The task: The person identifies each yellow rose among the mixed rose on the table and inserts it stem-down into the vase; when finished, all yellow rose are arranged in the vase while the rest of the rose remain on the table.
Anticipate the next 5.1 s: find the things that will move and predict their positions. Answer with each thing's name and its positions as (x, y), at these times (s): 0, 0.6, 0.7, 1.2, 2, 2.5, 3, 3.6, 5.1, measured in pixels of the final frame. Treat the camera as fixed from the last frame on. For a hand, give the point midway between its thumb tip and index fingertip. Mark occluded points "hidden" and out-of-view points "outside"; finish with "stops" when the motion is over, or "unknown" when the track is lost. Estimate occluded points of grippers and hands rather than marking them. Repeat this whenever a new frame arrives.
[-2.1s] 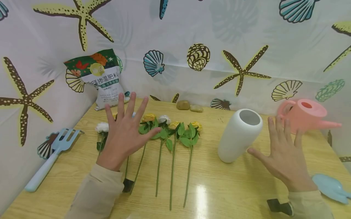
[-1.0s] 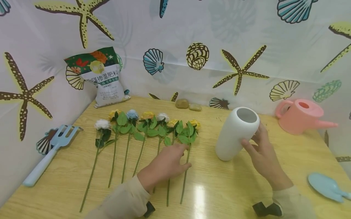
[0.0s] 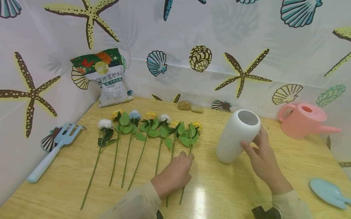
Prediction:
yellow rose: (191, 146) (190, 146) (190, 145) (199, 143) (215, 84) (216, 48) (244, 66) (237, 84) (244, 102)
left hand: (185, 163) (182, 160) (182, 159) (193, 155) (215, 105) (223, 78) (235, 97) (231, 101) (204, 120)

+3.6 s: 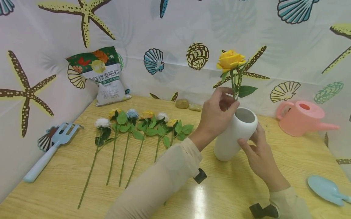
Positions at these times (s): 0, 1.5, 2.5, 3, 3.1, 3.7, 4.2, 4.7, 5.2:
yellow rose: (234, 82) (245, 100) stops
yellow rose: (173, 136) (173, 136) (173, 136) (171, 144) (172, 144) (181, 115) (187, 70) (191, 52) (206, 65)
left hand: (228, 99) (201, 118) (169, 151) (168, 151) (168, 150) (179, 128) (195, 92) (204, 77) (216, 90)

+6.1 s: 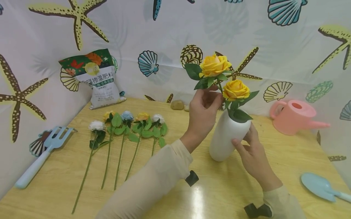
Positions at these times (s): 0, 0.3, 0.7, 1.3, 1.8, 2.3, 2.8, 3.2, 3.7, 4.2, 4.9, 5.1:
yellow rose: (218, 80) (224, 83) (228, 89) (233, 88) stops
yellow rose: (139, 140) (139, 140) (139, 140) (139, 140) (139, 140) (139, 140) (138, 139) (144, 122) (158, 97) (175, 69) (197, 56) (202, 64)
left hand: (213, 93) (218, 96) (221, 104) (201, 117) (147, 129) (138, 140) (137, 138) (143, 125) (160, 110) (184, 89) (206, 80) (209, 87)

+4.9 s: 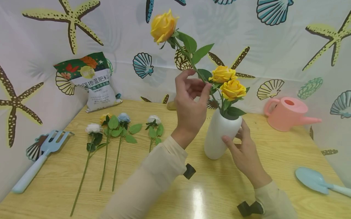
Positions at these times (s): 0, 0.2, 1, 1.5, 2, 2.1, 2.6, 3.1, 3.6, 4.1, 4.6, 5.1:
yellow rose: (188, 57) (193, 64) (211, 90) (214, 92) (217, 99) stops
yellow rose: (108, 137) (108, 137) (108, 137) (108, 137) (108, 137) (108, 137) (108, 137) (107, 138) (118, 104) (154, 65) (168, 57) (191, 67)
left hand: (197, 80) (201, 86) (212, 107) (213, 112) (176, 114) (161, 117) (110, 139) (106, 143) (122, 119) (164, 96) (188, 88) (205, 98)

